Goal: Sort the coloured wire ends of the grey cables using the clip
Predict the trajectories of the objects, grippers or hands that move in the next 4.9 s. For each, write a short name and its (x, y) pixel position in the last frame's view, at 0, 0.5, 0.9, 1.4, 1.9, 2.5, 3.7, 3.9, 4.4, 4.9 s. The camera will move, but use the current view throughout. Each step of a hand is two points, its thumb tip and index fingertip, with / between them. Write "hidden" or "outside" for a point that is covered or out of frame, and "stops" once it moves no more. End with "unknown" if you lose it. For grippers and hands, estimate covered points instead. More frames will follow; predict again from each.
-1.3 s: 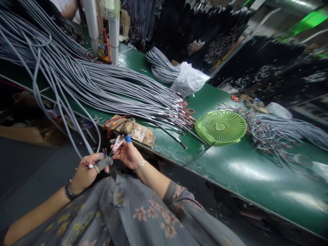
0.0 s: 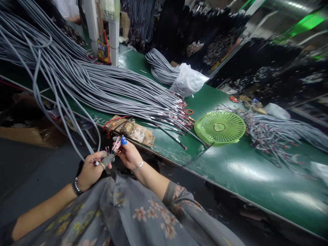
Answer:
left hand: (112, 157)/(110, 167) (109, 161)/(106, 171) (106, 162)/(106, 171) (109, 164)/(107, 173) (105, 159)/(105, 168) (112, 158)/(112, 166) (109, 155)/(109, 162) (112, 155)/(109, 165) (108, 159)/(108, 167) (106, 164)/(106, 171)
right hand: (119, 134)/(115, 141) (123, 134)/(112, 145) (110, 156)/(112, 156) (108, 159)/(111, 159) (117, 149)/(115, 153) (121, 131)/(115, 140) (120, 134)/(115, 140) (119, 134)/(115, 140) (122, 132)/(116, 141) (111, 157)/(112, 157)

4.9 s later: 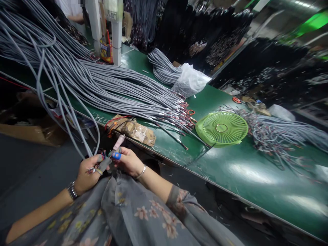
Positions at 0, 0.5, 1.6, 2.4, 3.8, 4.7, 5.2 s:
left hand: (107, 162)/(107, 170) (109, 162)/(108, 171) (111, 157)/(110, 167) (110, 162)/(108, 172) (112, 157)/(109, 168) (112, 154)/(111, 163) (108, 158)/(106, 166)
right hand: (112, 156)/(114, 156) (110, 156)/(113, 157) (123, 133)/(114, 143) (110, 158)/(114, 158) (125, 131)/(115, 141) (120, 132)/(115, 139) (127, 134)/(119, 143)

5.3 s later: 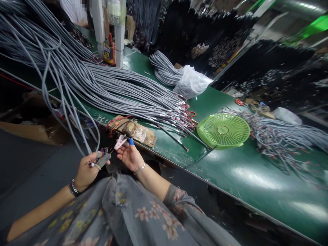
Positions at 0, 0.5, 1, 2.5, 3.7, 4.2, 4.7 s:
bunch of grey cables with coloured wire ends: (95, 158) (96, 157) (78, 154) (94, 154) (96, 161) (93, 158) (95, 158)
left hand: (110, 157)/(109, 162) (114, 160)/(115, 155) (86, 153)/(88, 144) (108, 163)/(112, 161) (109, 166)/(106, 172) (108, 159)/(105, 169) (110, 159)/(105, 171)
right hand: (128, 135)/(120, 143) (119, 158)/(118, 160) (96, 166)/(91, 156) (93, 161)/(98, 161) (106, 160)/(112, 158) (110, 157)/(115, 159) (109, 155)/(114, 156)

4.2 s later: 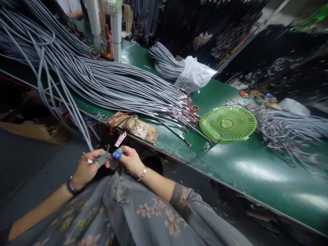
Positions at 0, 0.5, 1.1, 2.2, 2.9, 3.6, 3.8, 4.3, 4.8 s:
bunch of grey cables with coloured wire ends: (94, 156) (96, 156) (97, 153) (98, 143) (98, 146) (99, 152) (100, 151) (99, 152) (98, 154)
left hand: (109, 156)/(107, 166) (112, 156)/(107, 168) (114, 156)/(104, 169) (112, 153)/(107, 158) (113, 154)/(109, 160) (114, 154)/(109, 167) (116, 153)/(110, 165) (114, 153)/(110, 165) (113, 155)/(110, 166)
right hand: (112, 155)/(116, 156) (110, 153)/(115, 153) (113, 150)/(117, 152) (123, 130)/(118, 138) (125, 129)/(116, 138) (125, 133)/(119, 141) (124, 130)/(115, 139) (124, 128)/(116, 138) (120, 134)/(115, 139)

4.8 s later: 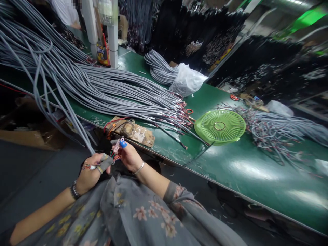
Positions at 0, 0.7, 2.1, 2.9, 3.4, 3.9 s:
right hand: (118, 139)/(113, 144) (122, 136)/(112, 144) (120, 138)/(115, 146) (122, 132)/(114, 142) (120, 136)/(114, 145) (120, 137)/(117, 144)

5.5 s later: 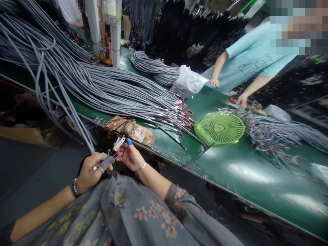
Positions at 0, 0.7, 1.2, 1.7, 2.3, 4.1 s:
right hand: (122, 137)/(116, 147) (124, 136)/(115, 146) (111, 157)/(114, 157) (113, 156)/(116, 157) (110, 156)/(114, 156) (110, 158)/(113, 157)

